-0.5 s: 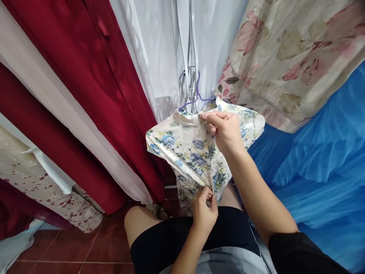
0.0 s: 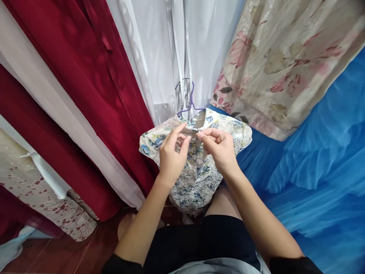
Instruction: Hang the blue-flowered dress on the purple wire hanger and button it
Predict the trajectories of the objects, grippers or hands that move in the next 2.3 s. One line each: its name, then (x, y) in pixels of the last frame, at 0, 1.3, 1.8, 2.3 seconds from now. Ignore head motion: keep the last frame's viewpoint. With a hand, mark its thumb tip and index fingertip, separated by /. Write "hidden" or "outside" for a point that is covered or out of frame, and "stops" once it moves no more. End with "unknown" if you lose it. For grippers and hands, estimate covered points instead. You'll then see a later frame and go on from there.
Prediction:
blue-flowered white dress: (196, 164) (219, 177) (216, 199) (212, 225)
left hand: (188, 141)/(188, 130) (189, 176)/(189, 176) (200, 185)/(207, 171) (184, 211)/(172, 212)
right hand: (199, 134)/(199, 140) (241, 175)/(239, 175) unknown

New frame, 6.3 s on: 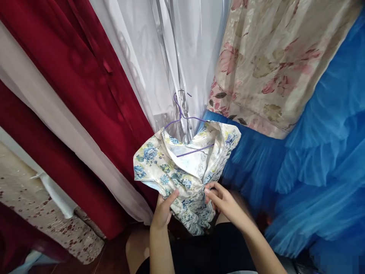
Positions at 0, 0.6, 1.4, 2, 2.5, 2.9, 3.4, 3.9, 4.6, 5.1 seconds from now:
blue-flowered white dress: (185, 179) (186, 179) (188, 167) (189, 166) (197, 168) (194, 171) (192, 175) (191, 171) (192, 171) (190, 174)
left hand: (176, 189)/(172, 178) (163, 187)/(151, 185) (199, 194)/(200, 193) (202, 194)/(204, 195) (190, 163)/(192, 164) (188, 132)/(190, 133) (186, 142)/(188, 139) (186, 146)/(188, 142) (188, 149)/(187, 150) (190, 151)/(192, 159)
right hand: (205, 191)/(206, 195) (200, 191)/(205, 199) (201, 198)/(205, 195) (204, 204)/(212, 207) (204, 209)/(213, 211) (210, 223)/(218, 222) (209, 216)/(208, 217) (193, 144)/(187, 144) (194, 147)/(190, 149) (194, 149)/(190, 148)

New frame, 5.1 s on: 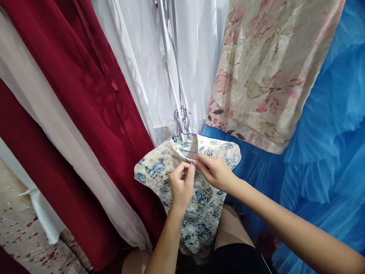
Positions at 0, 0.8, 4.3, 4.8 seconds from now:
blue-flowered white dress: (194, 190) (192, 181) hidden (226, 247)
left hand: (194, 166)/(195, 174) (206, 192)/(207, 199) unknown
right hand: (197, 164)/(193, 163) (215, 141)/(212, 143) unknown

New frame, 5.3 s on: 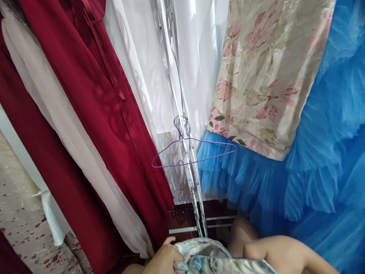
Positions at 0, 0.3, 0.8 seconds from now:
blue-flowered white dress: (214, 260) (205, 241) (185, 191)
left hand: outside (162, 226)/(164, 227) (154, 162)/(156, 164)
right hand: outside (243, 254)/(239, 239) (208, 163)/(208, 164)

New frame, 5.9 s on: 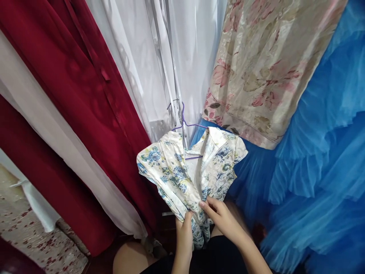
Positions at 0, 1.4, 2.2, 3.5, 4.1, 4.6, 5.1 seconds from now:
left hand: (190, 210)/(186, 200) (191, 176)/(191, 178) (192, 177)/(189, 178) (197, 206)/(199, 214) (195, 206)/(197, 207) (194, 206)/(194, 208) (207, 212)/(208, 216)
right hand: (200, 203)/(210, 216) (194, 212)/(193, 217) (194, 214)/(194, 220) (196, 201)/(199, 208) (195, 202)/(196, 212) (191, 204)/(194, 214) (189, 157)/(192, 165)

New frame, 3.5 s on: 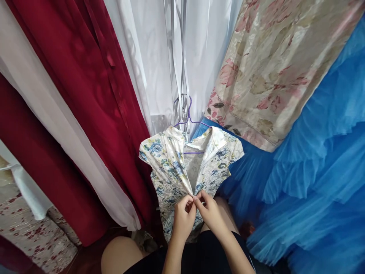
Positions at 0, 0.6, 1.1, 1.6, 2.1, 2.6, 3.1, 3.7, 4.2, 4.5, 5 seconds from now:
blue-flowered white dress: (188, 174) (190, 170) (189, 170) (186, 173) (190, 166) (195, 175) (200, 174) (213, 189) (219, 213) (224, 231) (233, 212)
left hand: (196, 200)/(197, 208) (193, 200)/(194, 201) (191, 201)/(192, 202) (205, 206)/(205, 210) (196, 179)/(197, 174) (189, 134)/(190, 135) (146, 152)/(145, 155) (194, 184)/(196, 187) (205, 209)/(209, 199) (203, 235)/(196, 232) (185, 211)/(181, 206)
right hand: (195, 196)/(197, 203) (193, 197)/(194, 206) (190, 198)/(192, 208) (193, 152)/(196, 160) (200, 145)/(202, 152) (197, 148)/(201, 154) (205, 165)/(208, 170) (223, 182)/(220, 188) unknown

